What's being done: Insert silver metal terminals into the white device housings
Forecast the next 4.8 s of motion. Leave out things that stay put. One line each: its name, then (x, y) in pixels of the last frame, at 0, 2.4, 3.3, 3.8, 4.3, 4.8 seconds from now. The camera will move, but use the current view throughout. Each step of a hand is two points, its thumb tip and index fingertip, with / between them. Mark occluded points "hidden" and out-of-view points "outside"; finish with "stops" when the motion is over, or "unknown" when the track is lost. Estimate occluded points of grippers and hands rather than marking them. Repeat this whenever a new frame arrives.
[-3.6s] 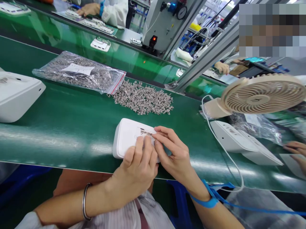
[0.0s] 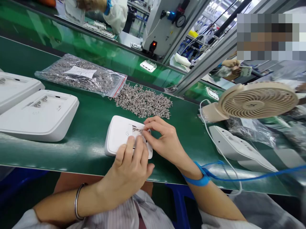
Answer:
white device housing: (128, 137) (61, 113) stops
white device housing: (228, 144) (243, 144) (89, 149) (125, 138) (141, 133) (141, 133)
silver metal terminal: hidden hidden hidden (171, 114) (175, 116) (156, 127)
right hand: (146, 130)/(144, 134) (236, 142)/(255, 149) (172, 114)/(170, 114) (175, 114)/(171, 114) (177, 118)/(175, 117) (159, 128)/(158, 131)

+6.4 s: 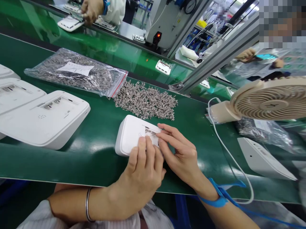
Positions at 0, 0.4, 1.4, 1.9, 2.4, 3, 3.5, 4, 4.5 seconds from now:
white device housing: (137, 137) (136, 137) (17, 115) (27, 90) stops
white device housing: (263, 160) (263, 160) (263, 160) (281, 169) (152, 152) (143, 146) (168, 152) (157, 149) (152, 140)
silver metal terminal: hidden hidden hidden hidden hidden hidden hidden (176, 112) (174, 122)
left hand: (162, 166)/(156, 145) (157, 165)/(156, 144) (63, 106)/(65, 107) (83, 113)/(73, 95) (148, 177)/(148, 146) (145, 177)/(126, 151) (162, 186)/(168, 167) (168, 174)/(165, 159) (165, 162)/(159, 145)

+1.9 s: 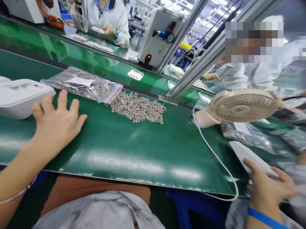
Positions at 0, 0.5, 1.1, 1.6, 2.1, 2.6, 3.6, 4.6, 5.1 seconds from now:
white device housing: (250, 160) (141, 147) (134, 142) (152, 145) (144, 143) (140, 136) (139, 137) (139, 137) (137, 137)
silver metal terminal: hidden hidden hidden hidden (165, 117) (160, 124) (151, 132) (152, 133) (149, 133)
left hand: (87, 114)/(79, 102) (139, 171)/(138, 143) (136, 168)/(120, 146) (150, 177)/(154, 159) (156, 167)/(152, 152) (153, 157)/(147, 142) (154, 159)/(147, 141) stops
right hand: (244, 155)/(270, 163) (166, 148)/(169, 126) (166, 123)/(165, 124) (170, 122)/(170, 120) (167, 118)/(164, 118) (163, 125)/(161, 125) (154, 133)/(153, 136) (156, 136)/(150, 135) (154, 141)/(147, 137)

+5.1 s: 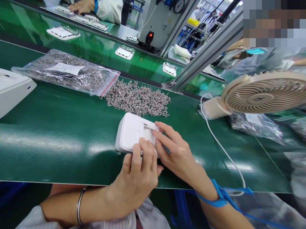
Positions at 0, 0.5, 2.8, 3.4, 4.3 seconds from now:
white device housing: (137, 135) (124, 134) (31, 96) stops
left hand: (159, 162)/(150, 142) (135, 155)/(139, 140) unknown
right hand: (158, 139)/(149, 136) (160, 130)/(159, 133) (159, 99)/(156, 93) (163, 99)/(161, 92) (142, 106)/(144, 95)

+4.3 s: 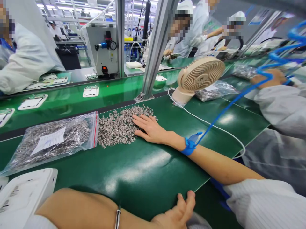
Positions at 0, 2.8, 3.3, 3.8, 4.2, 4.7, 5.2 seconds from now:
left hand: (157, 191)/(152, 185) (181, 204)/(178, 196) unknown
right hand: (134, 132)/(130, 121) (138, 114)/(136, 118) (141, 114)/(139, 120) (154, 101)/(151, 104) (164, 103)/(162, 103) (159, 111)/(157, 112) (160, 113)/(158, 112)

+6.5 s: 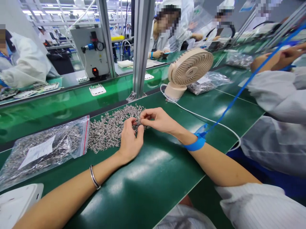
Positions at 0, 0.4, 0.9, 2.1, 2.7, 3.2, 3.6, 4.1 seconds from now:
left hand: (141, 126)/(138, 120) (139, 126)/(139, 130) (140, 127)/(142, 131) (140, 126)/(141, 131) (141, 126)/(140, 133) (149, 133)/(148, 135) (170, 164)/(164, 160) (189, 195)/(182, 177)
right hand: (142, 121)/(143, 122) (146, 121)/(149, 123) (143, 125)/(145, 127) (141, 121)/(144, 122) (141, 124)/(142, 126) (145, 112)/(146, 113) (140, 116)/(134, 112) (154, 118)/(151, 110)

